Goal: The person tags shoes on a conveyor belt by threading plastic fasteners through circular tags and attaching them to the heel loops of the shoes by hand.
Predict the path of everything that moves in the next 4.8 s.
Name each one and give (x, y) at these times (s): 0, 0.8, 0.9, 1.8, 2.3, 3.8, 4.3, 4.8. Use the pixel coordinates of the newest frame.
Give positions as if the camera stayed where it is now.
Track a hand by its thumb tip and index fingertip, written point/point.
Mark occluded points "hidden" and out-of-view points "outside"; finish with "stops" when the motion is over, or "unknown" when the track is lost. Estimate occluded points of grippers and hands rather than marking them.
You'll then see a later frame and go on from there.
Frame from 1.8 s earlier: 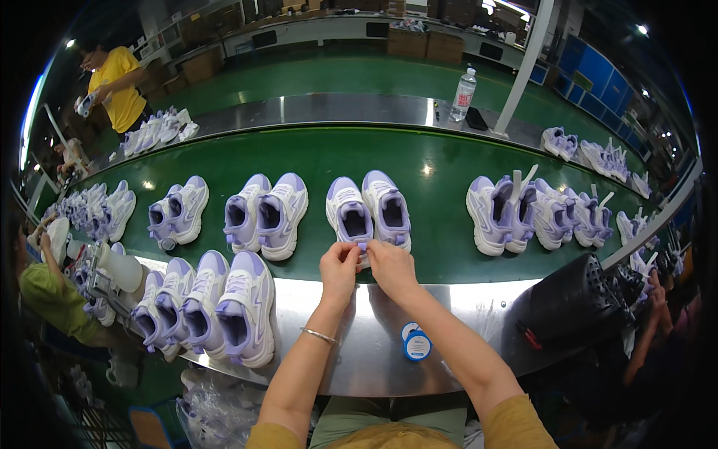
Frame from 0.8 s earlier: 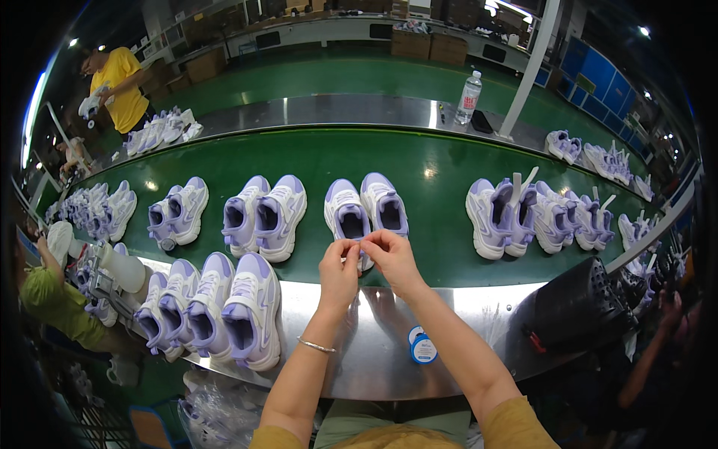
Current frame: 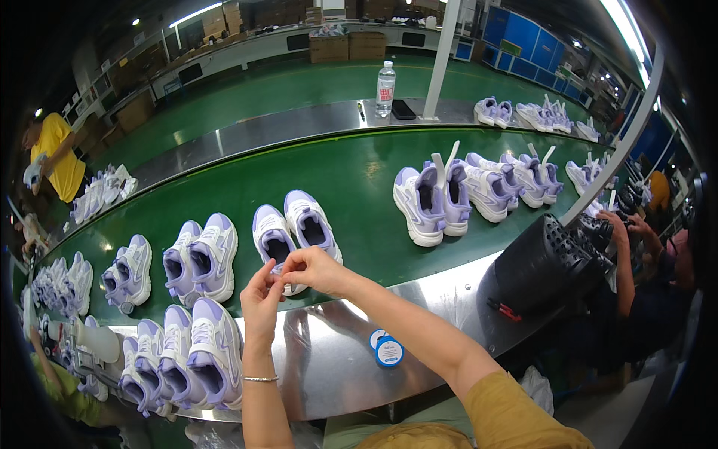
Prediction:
white and purple sneaker: (418, 205) (420, 205) (408, 219) (345, 374) (347, 374) (326, 372) (330, 372) (333, 367)
left hand: (283, 281)/(276, 260) (278, 297)/(274, 289) (298, 306)/(293, 295) (327, 379)/(325, 363) (343, 382)/(355, 362) (345, 389)/(341, 380) (320, 395)/(314, 385) (343, 407)/(333, 392)
right hand: (283, 280)/(286, 277) (419, 225)/(429, 218) (407, 237)/(419, 231) (373, 358)/(366, 340) (379, 333)/(370, 335) (355, 361)/(334, 356) (367, 359)/(333, 358) (364, 356)/(339, 353)

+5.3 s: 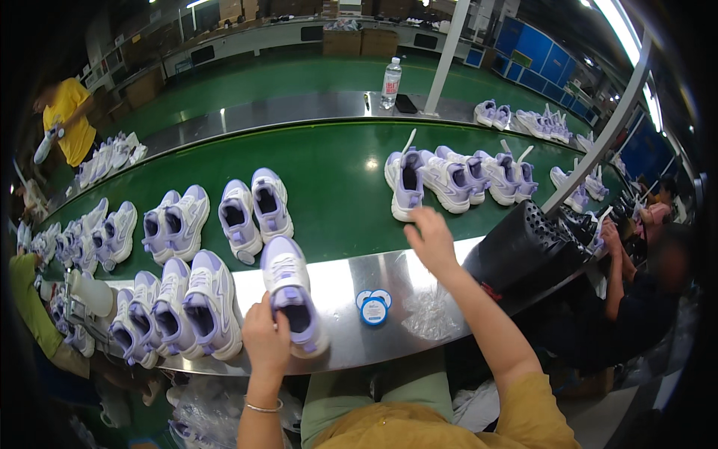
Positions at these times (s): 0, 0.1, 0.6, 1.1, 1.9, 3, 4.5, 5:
white and purple sneaker: (405, 184) (408, 184) (354, 252) (342, 326) (341, 325) (341, 329) (355, 285) (355, 285)
left hand: (280, 316)/(271, 299) (269, 314)/(260, 296) (252, 315)/(238, 300) (331, 338)/(314, 320) (331, 343)/(312, 311) (307, 347)/(316, 336) (438, 326)/(444, 314) (455, 326)/(456, 304)
right hand: (407, 232)/(409, 219) (417, 205)/(421, 190) (375, 280)/(377, 263) (368, 339)/(371, 318) (353, 341)/(350, 326) (358, 311)/(352, 306) (443, 274)/(453, 273) (462, 263)/(460, 264)

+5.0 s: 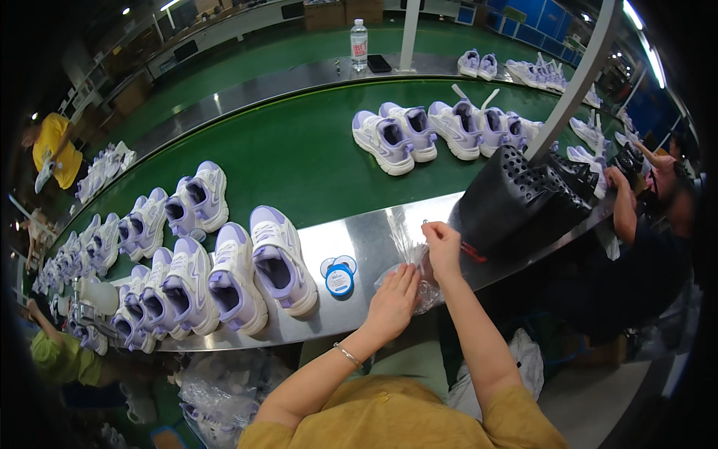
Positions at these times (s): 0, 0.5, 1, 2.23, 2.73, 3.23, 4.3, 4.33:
round blue and white tag: (339, 281) (339, 281) (352, 269) (348, 270) (336, 304) hidden hidden hidden
thin clear plastic fastener: (425, 228) (399, 230) (374, 266) (349, 265) (338, 296) (285, 352) (241, 323) (239, 323)
left hand: (417, 298)/(416, 273) (382, 294)/(377, 271) (356, 276)/(340, 256) (346, 271)/(344, 270) (338, 306)/(340, 304) (278, 350)/(279, 349) (242, 333)/(242, 328) (245, 331)/(246, 327)
right hand: (424, 227)/(422, 229) (401, 236)/(399, 235) (374, 270)/(379, 265) (361, 267)/(363, 263) (348, 303)/(348, 302) (287, 354)/(289, 348) (249, 325)/(243, 316) (245, 325)/(240, 316)

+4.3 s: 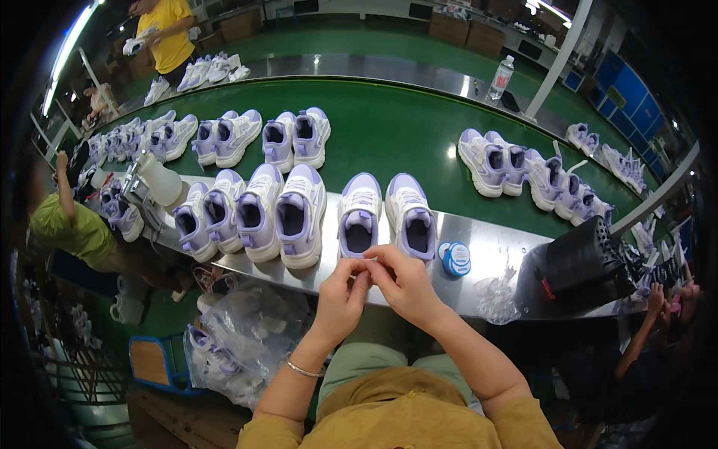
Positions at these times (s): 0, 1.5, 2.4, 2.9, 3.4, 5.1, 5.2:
round blue and white tag: (458, 257) (458, 257) (458, 257) (458, 257) (458, 257) (492, 254) (487, 254)
thin clear plastic fastener: (366, 262) (349, 262) hidden hidden hidden hidden hidden
thin clear plastic fastener: hidden hidden hidden hidden (522, 276) (505, 257) (495, 258)
left hand: (364, 272)/(365, 268) (350, 273)/(350, 247) (363, 168)/(360, 146) (496, 314)/(502, 305) (505, 314)/(522, 295) (478, 263)/(475, 261) (488, 261)/(485, 258)
right hand: (377, 265)/(375, 255) (358, 272)/(355, 263) (476, 172)/(472, 166) (512, 281)/(514, 283) (523, 268)/(522, 266) (496, 263)/(495, 265) (504, 259)/(503, 262)

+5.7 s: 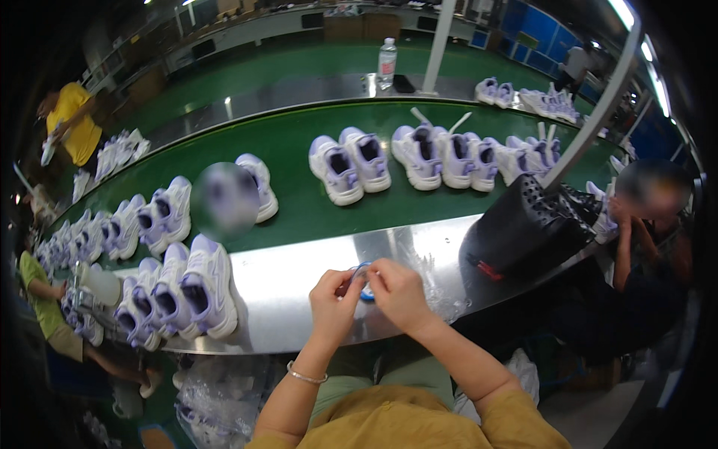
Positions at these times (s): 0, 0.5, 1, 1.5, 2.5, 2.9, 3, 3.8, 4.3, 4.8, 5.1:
round blue and white tag: (361, 272) (364, 273) (379, 279) (371, 242) (362, 193) (363, 190) (359, 192) (337, 200) (341, 196) (336, 198) (337, 201)
thin clear plastic fastener: (363, 273) (360, 279) (381, 274) (354, 249) (350, 185) (351, 183) (347, 185) (343, 173) (341, 166) (335, 175) (335, 177)
left hand: (358, 280)/(355, 276) (358, 287)/(356, 284) (377, 282)/(378, 276) (350, 245)/(349, 248) (338, 186)/(341, 187) (337, 186)/(341, 188) (336, 186)/(340, 188) (331, 172)/(332, 177) (334, 177)/(335, 172) stops
right hand: (371, 274)/(373, 274) (371, 283)/(373, 284) (389, 274)/(391, 274) (360, 253)/(360, 250) (361, 185)/(359, 184) (362, 183)/(360, 183) (359, 184)/(357, 184) (352, 184)/(352, 182) (346, 169)/(343, 164) (339, 176)/(336, 171) (338, 182)/(337, 175)

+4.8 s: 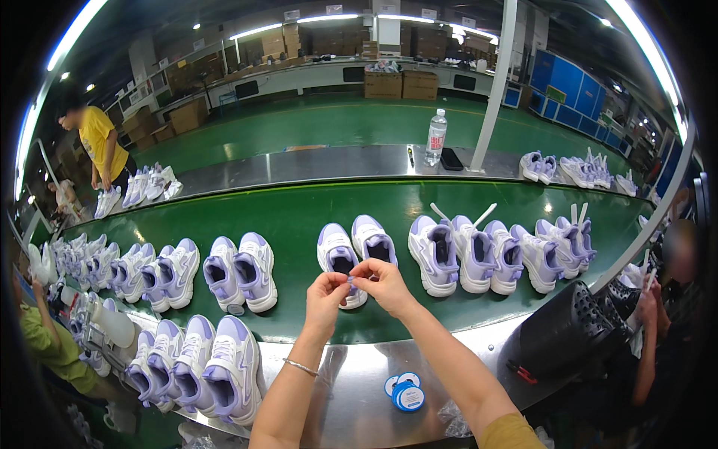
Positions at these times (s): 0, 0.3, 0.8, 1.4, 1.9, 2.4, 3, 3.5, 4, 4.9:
white and purple sneaker: (433, 255) (433, 255) (433, 255) (433, 255) (433, 255) (426, 265) (359, 386) (359, 396) (372, 403) (381, 411)
left hand: (348, 284)/(346, 279) (349, 285)/(346, 279) (345, 287)/(341, 277) (343, 287)/(338, 277) (342, 292)/(340, 285) (350, 313)/(339, 297) (357, 409)/(330, 375) (363, 419)/(334, 385) (373, 429)/(351, 397) (377, 435)/(358, 408)
right hand: (353, 281)/(352, 276) (353, 287)/(352, 280) (349, 287)/(350, 279) (351, 287)/(351, 279) (351, 289)/(353, 285) (421, 283)/(429, 282) (386, 403)/(379, 394) (386, 447)/(376, 434) (396, 414)/(386, 406) (403, 430)/(383, 428)

